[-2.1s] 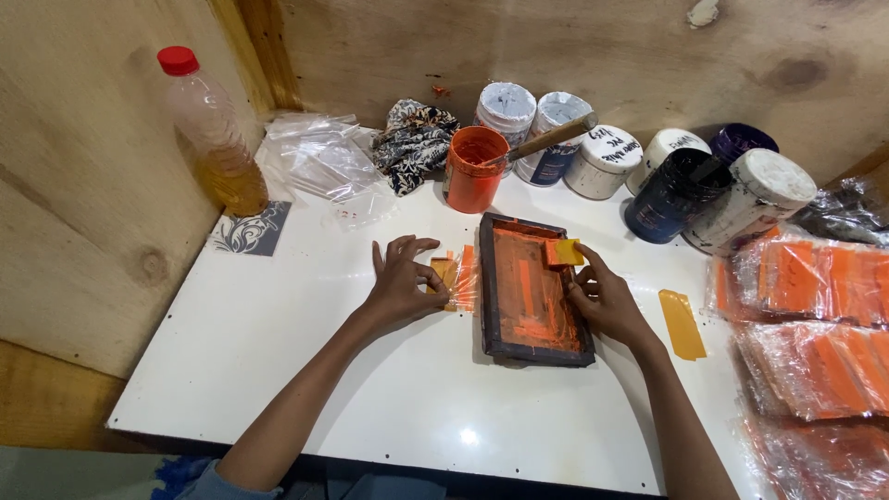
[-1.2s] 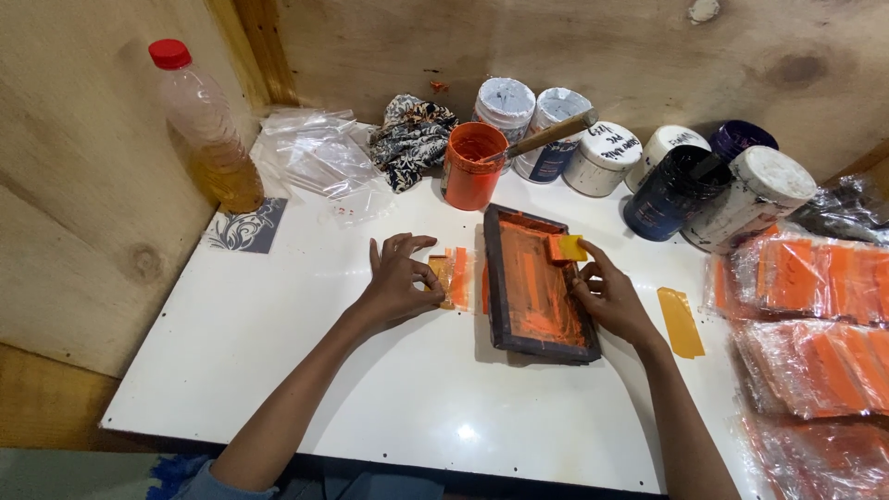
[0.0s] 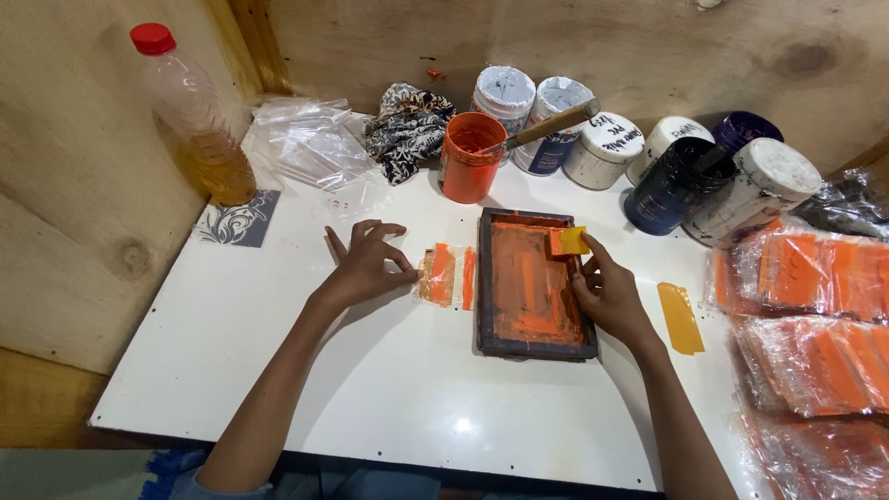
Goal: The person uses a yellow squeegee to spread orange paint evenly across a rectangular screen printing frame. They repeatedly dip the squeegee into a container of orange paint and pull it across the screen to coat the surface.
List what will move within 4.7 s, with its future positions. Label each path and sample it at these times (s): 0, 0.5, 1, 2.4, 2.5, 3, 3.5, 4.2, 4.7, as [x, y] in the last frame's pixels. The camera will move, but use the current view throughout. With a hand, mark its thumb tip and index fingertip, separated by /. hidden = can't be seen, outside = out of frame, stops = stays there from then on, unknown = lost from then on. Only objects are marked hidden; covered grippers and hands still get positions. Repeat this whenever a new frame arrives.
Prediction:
yellow squeegee: [568, 242] [566, 244] [566, 246] [555, 241] [553, 237] [533, 226] [525, 230] [522, 260] [523, 293]
clear plastic sheet with orange stripes: [456, 276] [457, 277] [466, 302] stops
left hand: [418, 279]/[411, 279] [425, 274]/[418, 260] [449, 294]/[445, 260] [491, 359]/[493, 278] [493, 360]/[493, 280] stops
right hand: [580, 278]/[586, 232] [581, 280]/[583, 234] [576, 284]/[581, 236] [563, 234]/[566, 223] [563, 231]/[562, 218] [535, 228]/[532, 218] [528, 234]/[526, 227] [535, 261]/[523, 260] [540, 295]/[524, 293]

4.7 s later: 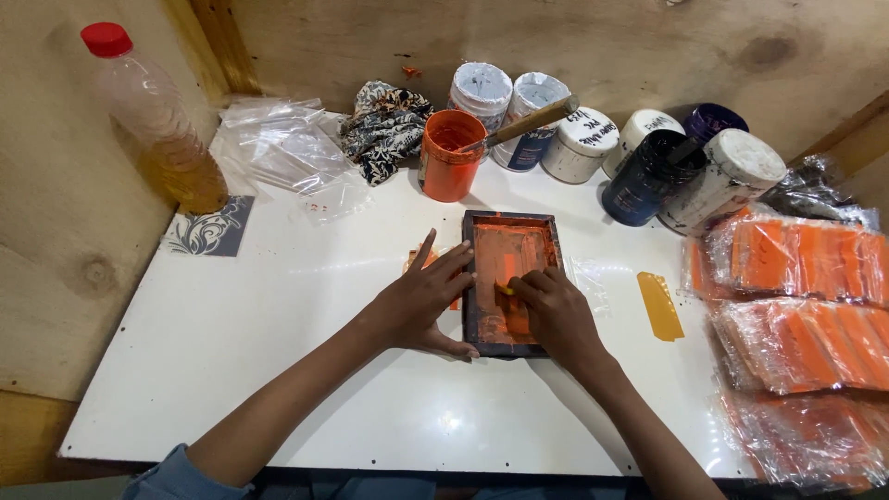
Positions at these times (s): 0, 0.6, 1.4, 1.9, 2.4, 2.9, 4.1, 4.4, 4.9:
yellow squeegee: [508, 290] [517, 297] [516, 235] [504, 273] [507, 315] [513, 237] [511, 324] [534, 274] [543, 251]
left hand: [481, 362]/[477, 285] [481, 362]/[475, 284] [482, 360]/[477, 284] [481, 361]/[475, 283] [481, 363]/[476, 283] [481, 362]/[476, 283] [480, 363]/[477, 284] [472, 322]/[472, 261] [410, 255]/[410, 255]
right hand: [526, 292]/[509, 290] [536, 297]/[522, 292] [517, 242]/[519, 238] [519, 275]/[506, 271] [528, 318]/[509, 314] [523, 237]/[516, 234] [533, 328]/[517, 326] [558, 276]/[536, 263] [563, 249]/[549, 245]

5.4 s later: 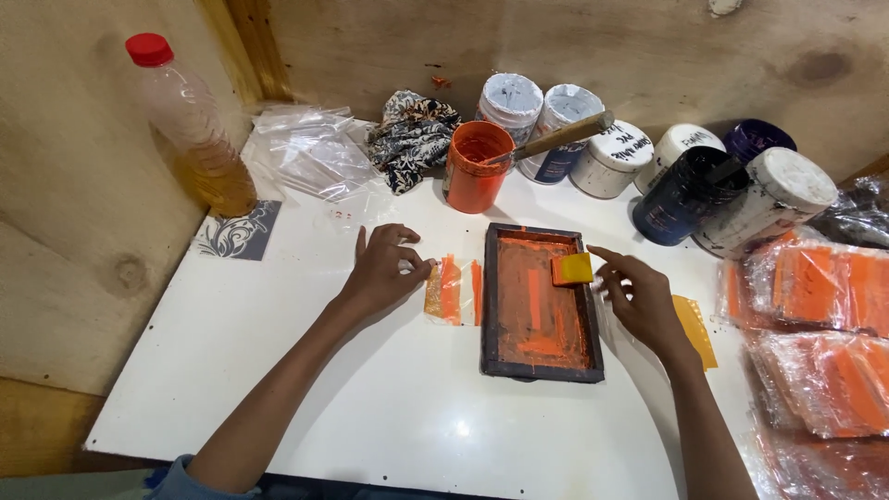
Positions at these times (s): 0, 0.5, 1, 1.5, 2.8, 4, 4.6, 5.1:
dark screen printing frame: [539, 301] [539, 301] [540, 302] [547, 298] [576, 287] [561, 300] stops
yellow squeegee: [572, 268] [572, 270] [573, 269] [576, 268] [605, 259] [593, 270] stops
clear plastic sheet with orange stripes: [465, 292] [465, 291] [466, 290] [468, 289] [473, 291] [474, 290] [477, 290] [483, 312]
left hand: [434, 267]/[422, 278] [434, 284]/[427, 281] [432, 287]/[424, 284] [430, 286]/[424, 285] [423, 280]/[417, 280] [424, 275]/[417, 273] [438, 256]/[433, 246] [504, 347]/[506, 304]
right hand: [610, 277]/[593, 248] [586, 290]/[583, 251] [586, 295]/[581, 252] [590, 295]/[584, 251] [617, 285]/[614, 242] [608, 298]/[601, 254] [606, 299]/[598, 255] [598, 284]/[617, 248]

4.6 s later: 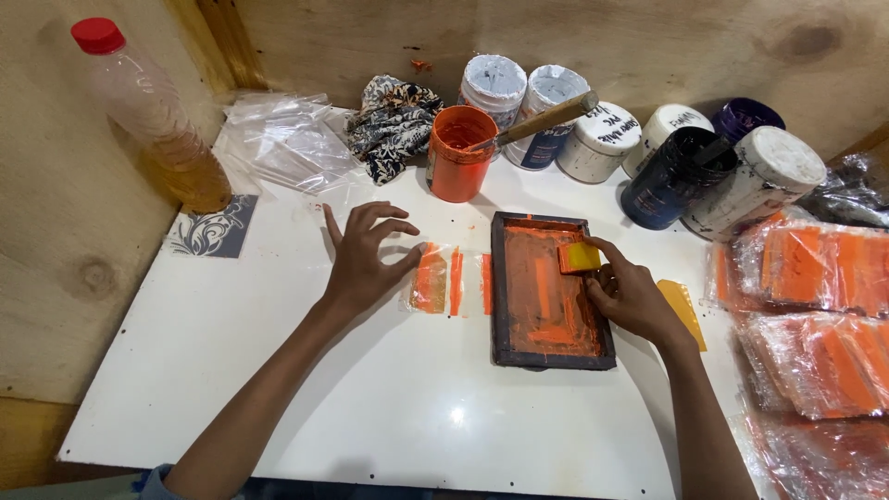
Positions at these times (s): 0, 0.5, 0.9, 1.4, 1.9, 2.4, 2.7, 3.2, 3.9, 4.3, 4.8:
yellow squeegee: [579, 257] [580, 256] [578, 255] [593, 240] [566, 231] [559, 238] [558, 251] [549, 262] [541, 231] [540, 253] [540, 291]
clear plastic sheet with orange stripes: [463, 282] [467, 303] stops
left hand: [420, 248]/[415, 238] [490, 340]/[491, 296] [508, 315]/[509, 239] [516, 308]/[505, 218] stops
right hand: [594, 286]/[585, 241] [585, 272]/[604, 234] [585, 257]/[596, 245] [604, 246]/[613, 231] [581, 230]/[572, 221] [563, 242]/[560, 245] [564, 257]/[564, 256] [562, 260]/[557, 258] [549, 233]/[543, 230] [552, 256]/[544, 254] [558, 294]/[546, 290]

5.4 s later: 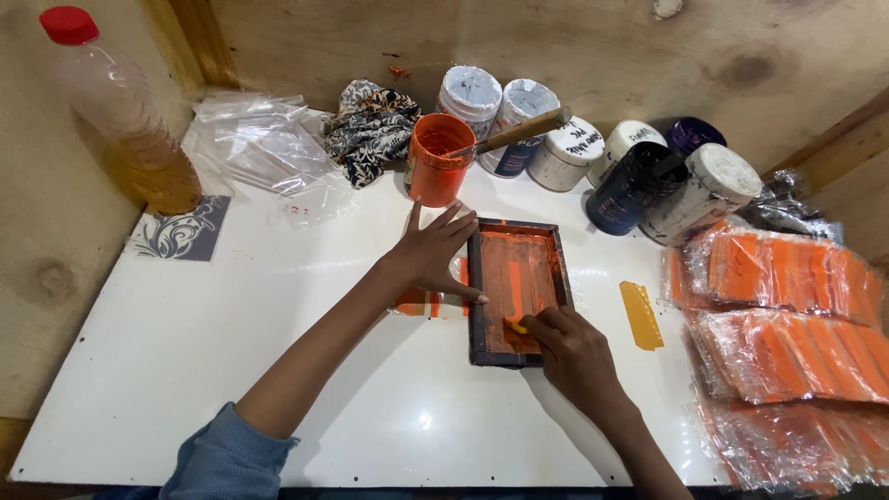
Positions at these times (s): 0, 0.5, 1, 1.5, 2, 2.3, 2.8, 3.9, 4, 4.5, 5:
dark screen printing frame: [522, 292] [522, 294] [522, 294] [522, 294] [521, 293] [528, 291] [530, 290] [575, 264] [560, 267] [537, 287] [533, 291]
yellow squeegee: [517, 326] [569, 241] [553, 256] [553, 253] [553, 254] [556, 255] [558, 255] [599, 236] [589, 238] [566, 251] [563, 252]
clear plastic sheet with orange stripes: [447, 306] [447, 306] [438, 287] [438, 284] [439, 283] [439, 280] [441, 280] [441, 276] [462, 276] stops
left hand: [492, 304]/[477, 225] [477, 246]/[462, 215] [398, 263]/[390, 265] [396, 271]/[387, 273] [388, 271]/[382, 272] [388, 272]/[380, 273] [386, 274]/[379, 275] [360, 251]/[350, 260] [364, 246]/[353, 250] [433, 242]/[435, 230] [472, 278]/[484, 237]
right hand: [536, 326]/[523, 326] [577, 237]/[581, 233] [564, 249]/[571, 243] [562, 268]/[574, 231] [563, 277]/[562, 236] [565, 277]/[562, 238] [565, 279]/[561, 239] [603, 257]/[601, 225] [591, 264]/[596, 220] [573, 274]/[570, 232] [570, 277]/[567, 236]

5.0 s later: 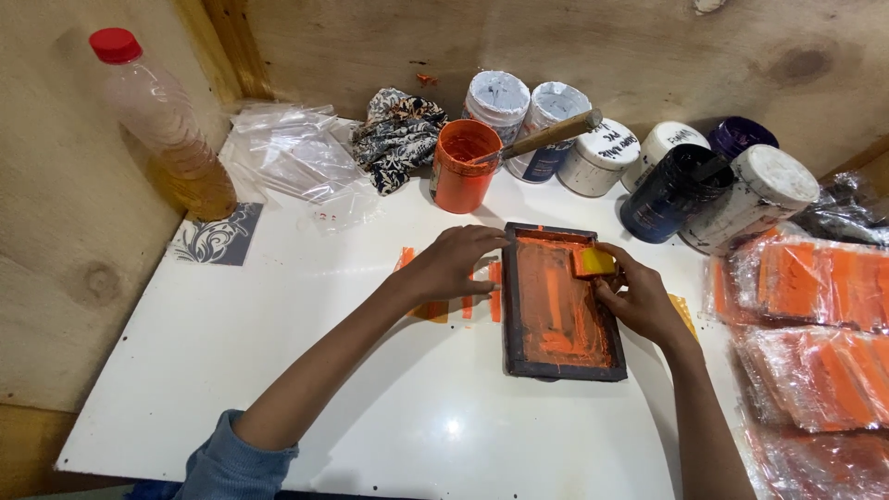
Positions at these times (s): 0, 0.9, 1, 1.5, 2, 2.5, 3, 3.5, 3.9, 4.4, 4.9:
yellow squeegee: [594, 261] [592, 260] [593, 261] [570, 245] [570, 244] [567, 259] [566, 249] [551, 244] [548, 267] [548, 300] [551, 332]
left hand: [497, 287]/[510, 245] [523, 323]/[517, 256] stops
right hand: [602, 287]/[598, 244] [599, 253]/[612, 246] [595, 259]/[612, 247] [580, 246]/[580, 236] [582, 245]/[576, 241] [574, 262]/[571, 261] [584, 252]/[575, 239] [563, 245]/[556, 244] [563, 272]/[553, 268] [565, 300]/[551, 299] [574, 337]/[558, 333]

